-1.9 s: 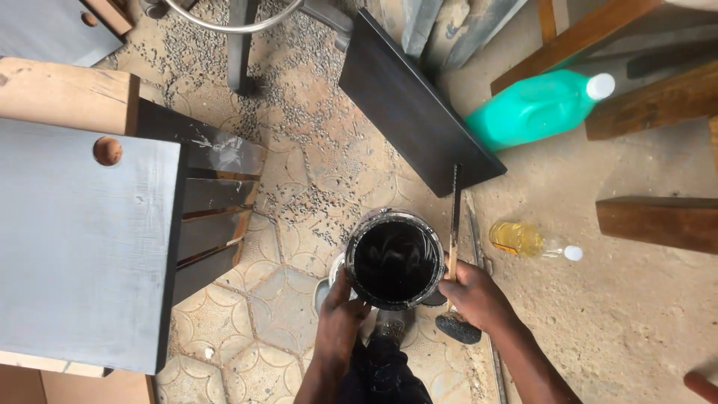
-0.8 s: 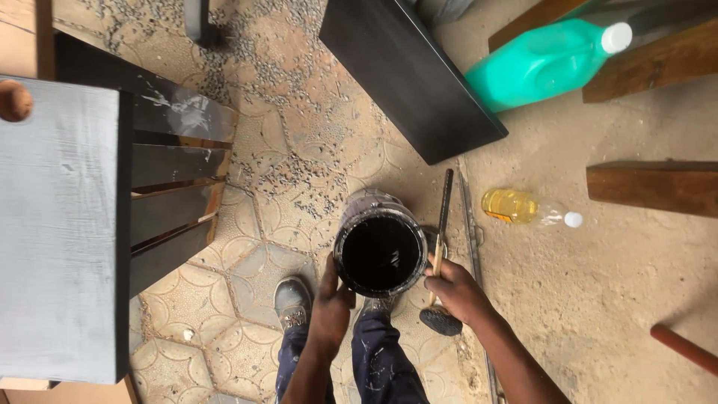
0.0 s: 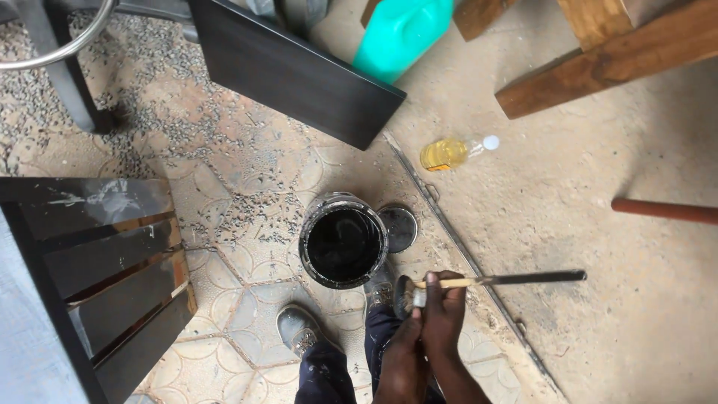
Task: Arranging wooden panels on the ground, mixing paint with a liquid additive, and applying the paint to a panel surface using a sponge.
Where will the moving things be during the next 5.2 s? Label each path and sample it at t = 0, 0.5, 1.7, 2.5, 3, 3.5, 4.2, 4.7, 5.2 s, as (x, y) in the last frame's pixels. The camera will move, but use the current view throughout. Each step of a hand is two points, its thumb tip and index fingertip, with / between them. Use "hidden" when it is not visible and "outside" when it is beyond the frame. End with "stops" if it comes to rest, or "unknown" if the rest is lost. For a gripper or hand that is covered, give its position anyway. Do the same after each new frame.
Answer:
black-stained sponge pad: (407, 297) (392, 299) (378, 229) stops
wooden stirring stick: (499, 279) (430, 259) (379, 244) stops
clear bottle of yellow liquid: (455, 153) (455, 153) (464, 146) (352, 346) (354, 326) (369, 319) (376, 327) stops
white bottle cap: (490, 143) (490, 143) (495, 122) (403, 227) (303, 342) (299, 331) (293, 316) (302, 310) (319, 304)
left hand: (414, 315)/(432, 312) (404, 310)/(405, 320) (405, 252)/(395, 261) (342, 307)/(351, 297) (324, 303)/(312, 306) (332, 312)/(333, 311) (307, 298)/(293, 293) (314, 304)/(301, 291) (327, 303)/(320, 283)
right hand: (432, 278)/(433, 279) (408, 286)/(414, 289) (453, 154)/(466, 135) (345, 376)/(343, 338) (357, 348)/(363, 308) (369, 338)/(375, 297) (359, 337)/(381, 314) stops

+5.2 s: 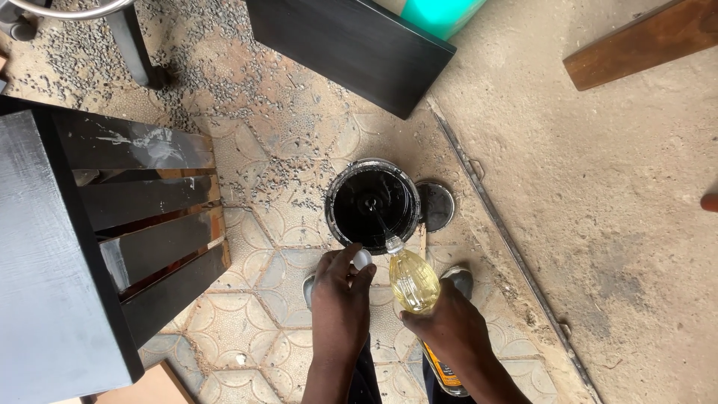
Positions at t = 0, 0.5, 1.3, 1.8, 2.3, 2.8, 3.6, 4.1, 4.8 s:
black-stained sponge pad: (423, 209) (423, 209) (423, 209) (423, 209) (423, 209) (423, 209) (423, 209) (423, 209) (453, 210)
clear bottle of yellow liquid: (426, 309) (417, 283) (438, 281) (455, 279) (485, 266) (511, 246) (534, 114) (539, 99) (539, 99)
white bottle cap: (361, 259) (379, 251) (392, 258) (424, 253) (477, 244) (521, 214) (577, 94) (589, 76) (589, 76)
left hand: (368, 272)/(360, 248) (382, 265)/(375, 243) (415, 259)/(388, 248) (426, 260)/(411, 253) (474, 254)/(461, 260) (515, 233)/(495, 216) (543, 247)/(504, 212) (473, 263)/(445, 247) (459, 255)/(436, 250)
right hand: (404, 317)/(434, 298) (406, 306)/(431, 263) (427, 305)/(441, 262) (446, 306)/(462, 262) (472, 294)/(493, 249) (489, 280)/(501, 227) (522, 128)/(556, 101) (484, 194)/(490, 187) (452, 222)/(448, 213)

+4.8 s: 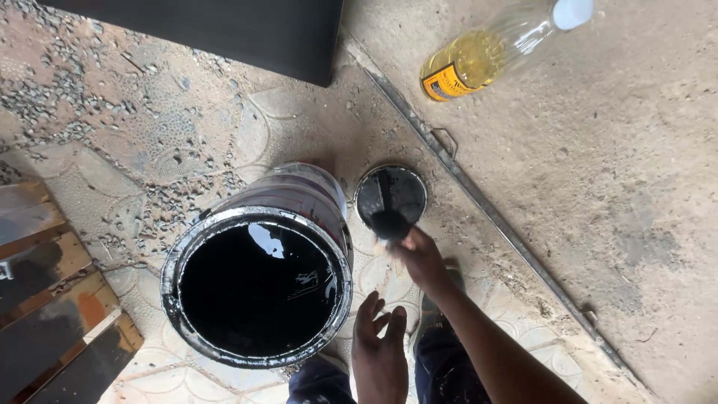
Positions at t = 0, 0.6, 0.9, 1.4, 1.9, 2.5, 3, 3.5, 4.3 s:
open can of black paint: (257, 286) (257, 286) (257, 286) (257, 286) (251, 283) (257, 278) (268, 274) (258, 285) (247, 293)
black-stained sponge pad: (389, 228) (386, 306) (408, 355) outside outside outside (202, 399) outside outside
wooden stirring stick: (386, 200) (388, 221) (402, 233) outside (209, 317) (213, 341) (273, 344) (236, 344) (259, 345)
left hand: (401, 312)/(374, 298) (425, 325)/(406, 311) (437, 364)/(424, 344) outside outside/(194, 385) (203, 399)/(198, 379) (217, 387)/(207, 375) (211, 397)/(196, 383) (193, 403)/(190, 394)
right hand: (389, 250)/(384, 234) (391, 252)/(403, 240) (415, 258)/(418, 241) outside (209, 364)/(187, 349) (211, 378)/(199, 360) (253, 380)/(246, 353) (228, 365)/(222, 349) (261, 390)/(252, 353)

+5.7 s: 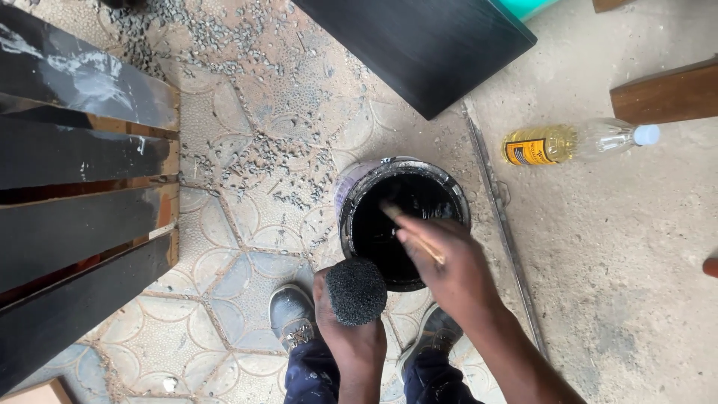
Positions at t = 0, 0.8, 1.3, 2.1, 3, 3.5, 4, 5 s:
black-stained sponge pad: (355, 292) (345, 286) (337, 292) (327, 287) (339, 297) stops
wooden stirring stick: (406, 227) (433, 260) (436, 237) (407, 227) (439, 281) (471, 328) (473, 291) (423, 286)
left hand: (374, 278)/(369, 274) (365, 286)/(359, 270) (369, 276)/(360, 271) (359, 279)/(351, 271) (355, 281)/(374, 287) (356, 284)/(373, 285) (357, 285)/(377, 289) (361, 283)/(377, 281)
right hand: (406, 247)/(399, 220) (428, 261)/(424, 245) (431, 260)/(428, 236) (415, 256)/(402, 225) (464, 331)/(448, 299) outside/(511, 363) (512, 389)/(511, 337) (459, 358)/(445, 320)

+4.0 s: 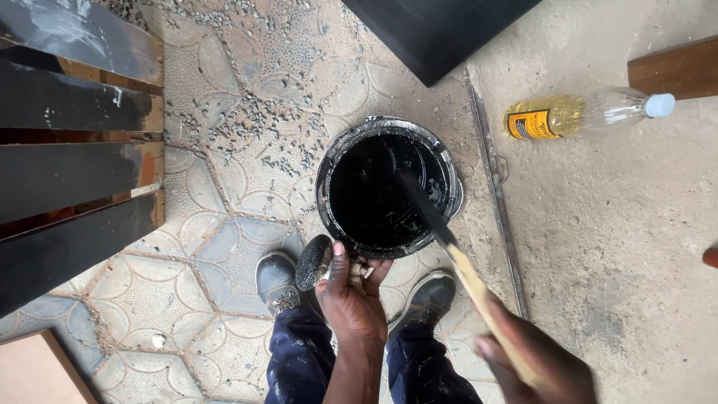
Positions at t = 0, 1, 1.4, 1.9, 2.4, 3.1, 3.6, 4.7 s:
open can of black paint: (387, 189) (387, 186) (385, 186) (391, 186) (387, 184) (389, 184) (392, 182) (409, 178)
black-stained sponge pad: (316, 264) (318, 261) (315, 260) (320, 260) (317, 258) (317, 260) (321, 258) (330, 258)
wooden stirring stick: (458, 258) (405, 251) (449, 305) (410, 250) (464, 315) (438, 299) (474, 337) (448, 303)
right hand: (490, 358)/(493, 306) (435, 324)/(426, 287) (478, 392)/(470, 330) (445, 309)/(439, 254) (496, 382)/(487, 334) (459, 365)/(445, 322) (501, 391)/(497, 349) (479, 342)/(453, 337)

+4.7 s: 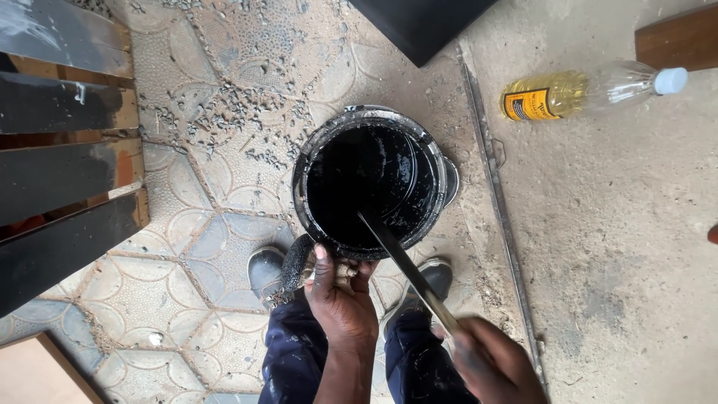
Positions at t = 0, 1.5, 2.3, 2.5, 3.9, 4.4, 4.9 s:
open can of black paint: (370, 183) (332, 192) stops
black-stained sponge pad: (301, 264) outside outside outside (303, 350) (285, 308) (330, 170)
wooden stirring stick: (430, 300) (399, 237) (399, 237) (399, 237) hidden hidden hidden
right hand: (458, 342)/(434, 336) outside/(351, 369) outside/(178, 366) outside (338, 362)/(306, 322) (284, 359)/(308, 301) (323, 179)/(334, 149)

